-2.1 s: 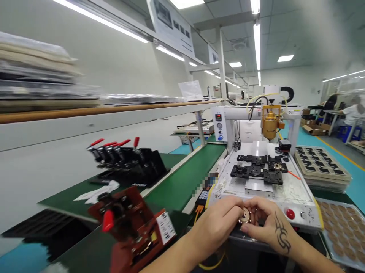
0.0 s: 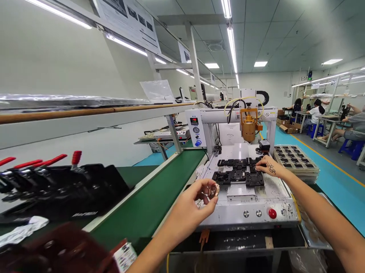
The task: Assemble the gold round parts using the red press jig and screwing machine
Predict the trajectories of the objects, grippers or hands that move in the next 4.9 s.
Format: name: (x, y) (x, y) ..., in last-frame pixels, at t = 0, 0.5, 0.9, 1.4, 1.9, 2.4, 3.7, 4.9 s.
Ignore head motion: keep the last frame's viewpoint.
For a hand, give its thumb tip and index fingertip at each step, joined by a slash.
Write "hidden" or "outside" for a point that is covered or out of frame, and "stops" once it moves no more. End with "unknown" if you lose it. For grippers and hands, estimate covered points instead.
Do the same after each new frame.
gold round ring part: (258, 167) (251, 161) stops
gold round ring part: (212, 190) (242, 257) outside (250, 263) (253, 267) (252, 255) (233, 258) (224, 267)
brown round disc: hidden hidden (233, 232) (233, 232) hidden hidden (235, 240) (207, 256)
left hand: (215, 197)/(217, 188) (241, 272)/(246, 256) outside/(243, 270) outside/(257, 261) outside/(261, 261) (257, 267)/(258, 252) outside/(238, 255) (224, 268)/(233, 254)
right hand: (255, 167)/(256, 166) (288, 210)/(294, 206) (262, 247)/(258, 246) (266, 252)/(258, 249) (265, 255)/(257, 248) outside (247, 249)/(254, 251) (236, 264)/outside

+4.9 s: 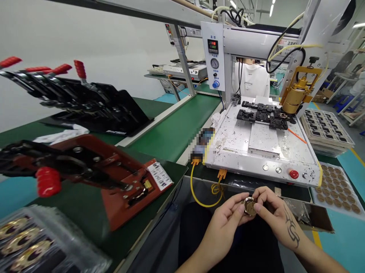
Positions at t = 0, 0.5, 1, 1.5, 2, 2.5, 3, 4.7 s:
gold round ring part: (250, 206) (250, 207) (252, 207) (247, 205) (230, 204) (215, 210) (205, 194) (133, 197)
gold round ring part: (137, 195) (137, 195) (137, 195) (137, 195) (137, 195) (137, 195) (137, 195) outside
brown round disc: (251, 206) (250, 207) (252, 208) (248, 207) (221, 219) (183, 249) (150, 259) (91, 219)
red-handled press jig lever: (48, 182) (48, 182) (48, 182) (48, 182) (48, 182) (48, 182) (50, 193) outside
left hand: (247, 205)/(251, 195) (248, 207)/(253, 197) (250, 209)/(255, 198) (246, 211)/(246, 192) (234, 210)/(231, 206) (218, 212)/(218, 212) (73, 185)/(56, 218) outside
right hand: (256, 204)/(260, 211) (255, 203)/(259, 212) (255, 204)/(259, 212) (251, 207)/(248, 199) (233, 203)/(234, 206) (221, 218)/(206, 209) (206, 202)/(196, 193) (131, 204)/(135, 197)

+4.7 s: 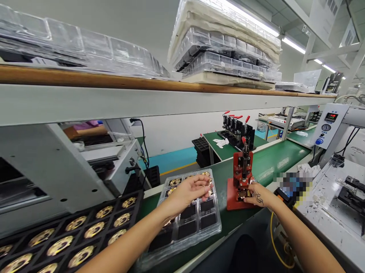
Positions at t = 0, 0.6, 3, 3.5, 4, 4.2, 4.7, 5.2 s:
gold round ring part: (206, 184) (212, 195) (129, 206) (129, 206) (129, 206) hidden hidden hidden
gold round ring part: (169, 221) (169, 221) (169, 221) (168, 219) (234, 202) (321, 242) outside hidden
red-handled press jig lever: (244, 141) (250, 166) stops
left hand: (211, 187)/(210, 183) (214, 204)/(216, 191) (141, 224)/(140, 224) (168, 225)/(159, 224) (229, 201)/(231, 204) (303, 235)/(311, 244) outside outside
right hand: (245, 198)/(248, 195) (254, 163)/(243, 165) unknown

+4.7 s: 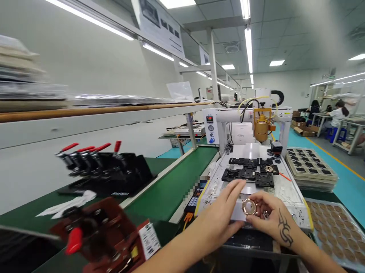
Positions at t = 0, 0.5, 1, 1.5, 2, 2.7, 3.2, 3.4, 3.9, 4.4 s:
gold round ring part: (269, 169) (269, 164) (270, 160) (245, 166) (238, 203) outside (258, 264) (257, 267) (256, 266) (257, 261)
gold round ring part: (249, 207) (313, 194) (287, 169) (269, 167) (269, 168) (264, 160) stops
left hand: (239, 217)/(245, 187) (272, 170)/(267, 165) (275, 163)/(272, 161) (246, 173)/(248, 167) (234, 214)/(240, 198) outside outside/(263, 256) outside/(263, 262) outside/(261, 266) (255, 271)/(261, 256)
right hand: (248, 218)/(247, 204) (309, 200)/(309, 189) (284, 172)/(285, 169) (266, 170)/(267, 168) (267, 167)/(268, 167) (291, 236)/(289, 236) (266, 245)/(258, 240) (263, 251)/(258, 242) (265, 252)/(259, 241) outside

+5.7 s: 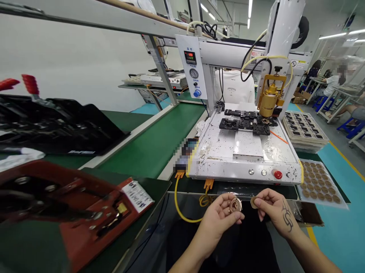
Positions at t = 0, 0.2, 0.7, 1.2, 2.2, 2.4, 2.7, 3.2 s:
gold round ring part: (236, 206) (234, 209) (235, 214) (236, 215) (236, 213) (236, 212) (230, 205) (220, 212)
brown round disc: (254, 202) (248, 205) (243, 213) (232, 216) (233, 215) (233, 215) (225, 209) (213, 219)
left hand: (242, 213)/(236, 199) (235, 210)/(235, 199) (228, 214)/(234, 202) (229, 216)/(235, 203) (234, 222)/(237, 205) (232, 222)/(234, 205) (222, 217)/(218, 199) (213, 222)/(212, 225)
right hand: (254, 200)/(257, 203) (249, 199)/(251, 205) (245, 206)/(250, 216) (236, 211)/(241, 218) (238, 213)/(242, 221) (237, 214)/(236, 211) (228, 212)/(230, 215) (216, 228)/(210, 208)

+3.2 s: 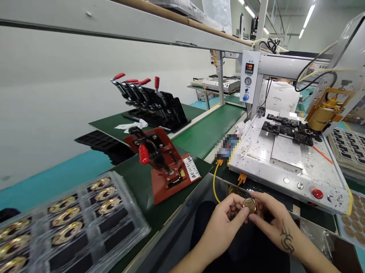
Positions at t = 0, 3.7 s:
gold round ring part: (249, 206) (185, 179)

